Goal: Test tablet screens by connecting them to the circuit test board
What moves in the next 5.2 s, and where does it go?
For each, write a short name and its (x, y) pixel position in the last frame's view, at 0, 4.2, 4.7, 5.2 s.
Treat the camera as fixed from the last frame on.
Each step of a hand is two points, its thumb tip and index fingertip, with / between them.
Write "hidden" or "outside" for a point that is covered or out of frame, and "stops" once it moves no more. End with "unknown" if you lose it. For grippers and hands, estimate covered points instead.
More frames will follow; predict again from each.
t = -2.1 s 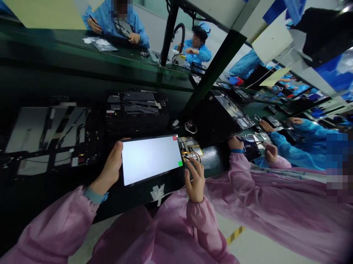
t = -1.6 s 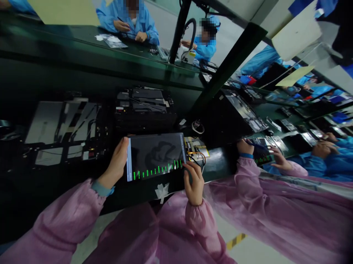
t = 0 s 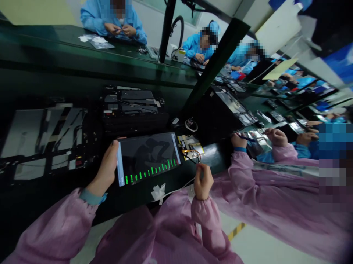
white cable: (189, 183) (193, 190) (184, 188) (186, 190)
right hand: (198, 169)/(194, 166) (186, 146)/(182, 143) (182, 145)/(177, 144) (179, 150)/(176, 149)

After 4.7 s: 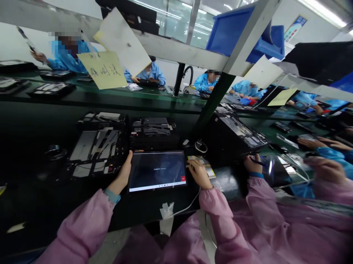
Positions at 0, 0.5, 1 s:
white cable: (190, 205) (189, 207) (197, 207)
right hand: (190, 164)/(186, 162) (187, 169)/(185, 168) (212, 170)/(209, 167)

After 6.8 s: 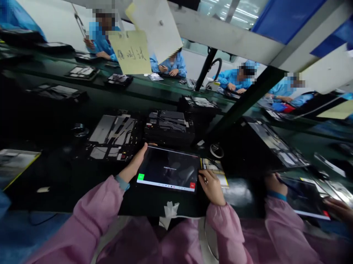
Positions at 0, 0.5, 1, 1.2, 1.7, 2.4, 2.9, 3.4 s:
tablet screen: (169, 169) (169, 167) (168, 166) (168, 166) (167, 167) (165, 173) (162, 181) (173, 175)
left hand: (147, 142)/(155, 144) (145, 142)/(155, 144) (145, 141)/(155, 143) (145, 142)/(154, 144) (145, 143)/(154, 144) (142, 155)/(141, 150) (141, 205)/(139, 184) (151, 189)/(151, 177)
right hand: (200, 175)/(197, 173) (197, 178)/(195, 169) (170, 197)/(167, 185) (185, 201)/(184, 190) (176, 199)/(176, 187) (184, 191)/(193, 176) (182, 194)/(190, 178) (192, 192)/(200, 179)

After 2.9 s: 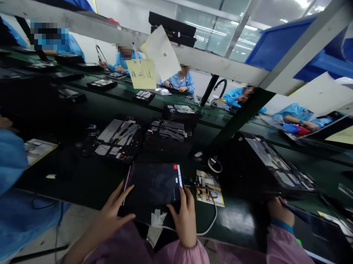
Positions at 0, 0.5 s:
tablet screen: (153, 186) (165, 181)
left hand: (129, 207)/(131, 185) (141, 192)/(143, 180)
right hand: (171, 202)/(181, 187) (181, 202)/(191, 190)

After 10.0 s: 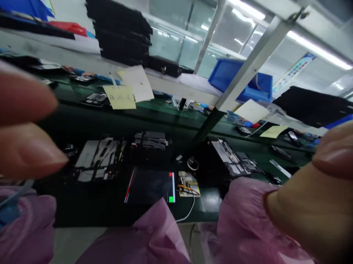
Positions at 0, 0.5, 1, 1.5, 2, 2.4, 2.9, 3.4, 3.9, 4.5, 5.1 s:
yellow-edged circuit test board: (189, 184) (189, 184) (189, 184) (189, 184) (189, 184) (187, 186) (189, 186) (192, 190) (190, 188) (189, 189) (187, 185)

